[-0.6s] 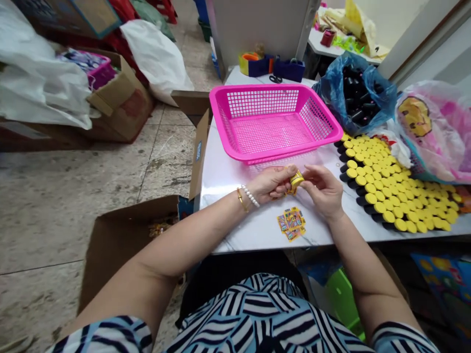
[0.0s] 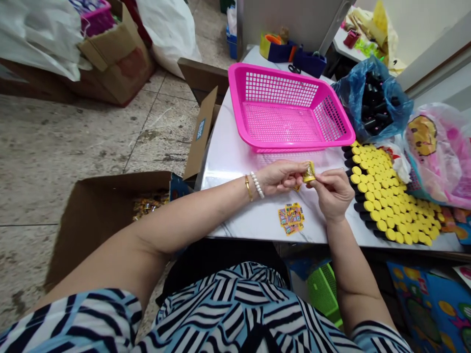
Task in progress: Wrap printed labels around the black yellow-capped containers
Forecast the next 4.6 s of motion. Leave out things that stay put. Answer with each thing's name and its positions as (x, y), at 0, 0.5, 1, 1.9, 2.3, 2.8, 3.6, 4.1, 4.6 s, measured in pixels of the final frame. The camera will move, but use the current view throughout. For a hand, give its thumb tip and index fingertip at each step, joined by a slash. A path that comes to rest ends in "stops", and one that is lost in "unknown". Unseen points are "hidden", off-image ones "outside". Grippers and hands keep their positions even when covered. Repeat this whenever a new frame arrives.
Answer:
labeled yellow-capped container: (308, 174) (304, 174) (310, 174) (310, 112) stops
black yellow-capped container: hidden hidden hidden (352, 179) (339, 181) (340, 181) stops
printed yellow sleeve label: hidden hidden hidden hidden (285, 184) (308, 169) (307, 159) (304, 159) (300, 163)
left hand: (314, 164)/(305, 178) (315, 164)/(303, 180) (311, 156)/(302, 183) (280, 186)/(283, 182) (287, 181)/(287, 181) (307, 177)/(310, 168) (304, 163)/(298, 160) (306, 161)/(299, 160) (304, 159)/(291, 157)
right hand: (310, 182)/(314, 179) (308, 181)/(310, 176) (305, 178)/(308, 165) (349, 184)/(355, 178) (338, 180)/(342, 174) (311, 173)/(306, 176) (309, 161)/(306, 162) (305, 162)/(303, 167) (304, 163)/(302, 168)

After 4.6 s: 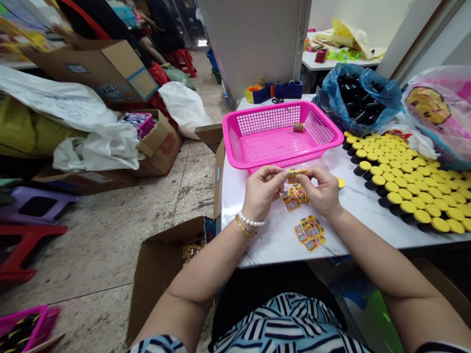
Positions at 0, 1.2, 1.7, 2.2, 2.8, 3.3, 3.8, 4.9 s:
black yellow-capped container: (340, 183) (314, 168) (305, 173) (310, 171) (306, 171) (306, 176) (302, 177) (293, 177)
left hand: (292, 172)/(284, 173) (292, 173)/(293, 171) (289, 170)/(288, 172) (291, 171)/(294, 172) (290, 172)/(292, 171) (289, 168)/(289, 174) (294, 175)/(292, 176) (297, 180)/(297, 173)
right hand: (298, 175)/(298, 180) (320, 177)/(321, 158) (310, 181)/(310, 167) (314, 169)/(315, 164) (311, 175)/(313, 165) (311, 181)/(312, 168) (304, 187)/(307, 172) (297, 182)/(299, 175)

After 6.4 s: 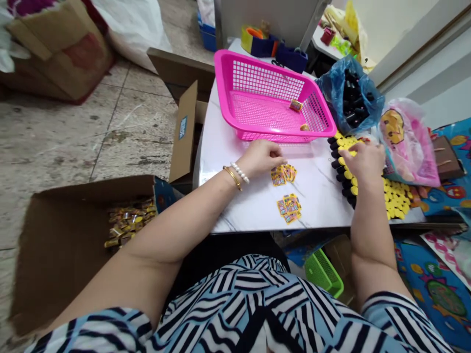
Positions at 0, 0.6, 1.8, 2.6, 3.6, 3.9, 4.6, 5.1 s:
black yellow-capped container: hidden (315, 170) hidden hidden (329, 167) (316, 169) (313, 151) (314, 153)
printed yellow sleeve label: hidden (281, 171) (296, 154) (298, 150) (297, 151) (293, 151) (292, 149) (298, 149)
left hand: (284, 161)/(282, 161) (279, 174)/(278, 173) (288, 135)/(285, 150) (300, 144)/(291, 147) (302, 154)/(294, 154) (295, 146)/(289, 149) (291, 147)/(288, 148) (294, 144)/(288, 144)
right hand: (340, 146)/(348, 149) (315, 169)/(319, 165) (299, 149)/(295, 159) (303, 151)/(299, 156) (296, 154)/(293, 156) (307, 166)/(309, 160) (310, 158)/(317, 146) (309, 162)/(318, 150)

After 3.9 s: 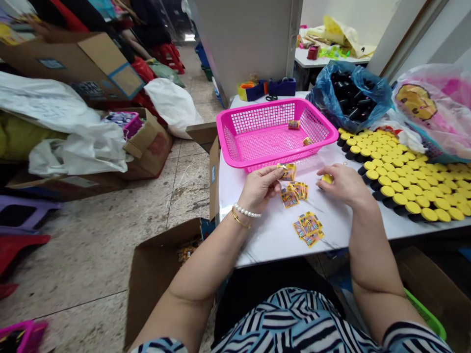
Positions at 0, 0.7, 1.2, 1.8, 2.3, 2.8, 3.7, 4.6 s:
black yellow-capped container: (325, 180) (303, 168) (304, 170) (288, 179) (288, 182) (295, 180) (293, 181) (297, 176)
printed yellow sleeve label: (288, 173) (288, 170) (292, 169) (287, 176) (288, 179) (297, 175) stops
left hand: (286, 169)/(285, 171) (286, 169)/(284, 170) (285, 167)/(283, 166) (295, 182)/(295, 176) (293, 172)/(291, 182) (291, 172)/(293, 182) (287, 165)/(289, 184) (290, 167)/(289, 186)
right hand: (315, 180)/(316, 173) (305, 175)/(310, 161) (304, 180)/(311, 165) (296, 187)/(293, 175) (290, 188)/(289, 170) (294, 185)/(296, 174) (293, 188)/(296, 185) (287, 188)/(289, 172)

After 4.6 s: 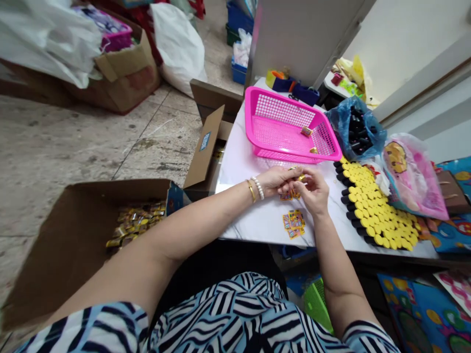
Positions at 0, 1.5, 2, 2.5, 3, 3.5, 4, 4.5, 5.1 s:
black yellow-capped container: (301, 177) (299, 143) stops
printed yellow sleeve label: (300, 176) (300, 143) stops
black yellow-capped container: hidden (327, 192) (330, 191) (332, 189) (332, 189) (332, 189) (332, 189) (332, 188) (327, 177)
printed yellow sleeve label: hidden (304, 189) (304, 167) (298, 173) (309, 176) (309, 176) (306, 174) (299, 172) (302, 173)
left hand: (304, 167)/(296, 182) (301, 185)/(302, 183) (302, 171)/(299, 167) (295, 170)/(292, 172) (311, 167)/(303, 175) (311, 173)/(303, 175) (309, 177)/(304, 174) (297, 171)/(296, 170) (300, 171)/(298, 170)
right hand: (295, 183)/(301, 171) (326, 189)/(330, 186) (305, 172)/(303, 180) (302, 176)/(299, 180) (313, 173)/(306, 183) (314, 174)/(307, 184) (305, 178)/(302, 187) (321, 184)/(323, 183) (319, 181)/(322, 171)

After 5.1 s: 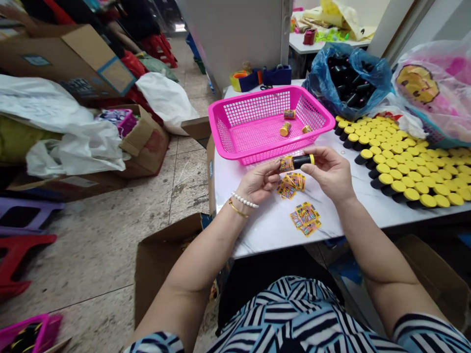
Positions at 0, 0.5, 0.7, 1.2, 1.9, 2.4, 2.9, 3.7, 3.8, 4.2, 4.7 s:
black yellow-capped container: (303, 161) (297, 164) (298, 164) (301, 167) (287, 170) (277, 176) (276, 173) (283, 174) (285, 171) (310, 108) (289, 135)
printed yellow sleeve label: (286, 164) (284, 164) (285, 164) (286, 165) (275, 167) (277, 175) (273, 171) (283, 175) (285, 172) (311, 109) (289, 135)
left hand: (283, 163)/(281, 162) (281, 161)/(278, 162) (282, 160)/(279, 163) (283, 156)/(281, 165) (287, 171)/(283, 168) (290, 183)/(291, 175) (292, 171)/(287, 175) (284, 159)/(285, 174) (284, 158)/(285, 172) (282, 165)/(278, 166) (281, 188)/(284, 186)
right hand: (301, 167)/(306, 153) (296, 172)/(298, 158) (297, 170)/(299, 158) (295, 176)/(300, 162) (294, 176)/(295, 151) (288, 181)/(285, 171) (287, 178)/(288, 167) (286, 178)/(284, 162) (284, 175)/(281, 161) (304, 107)/(309, 104) (366, 159)/(366, 149)

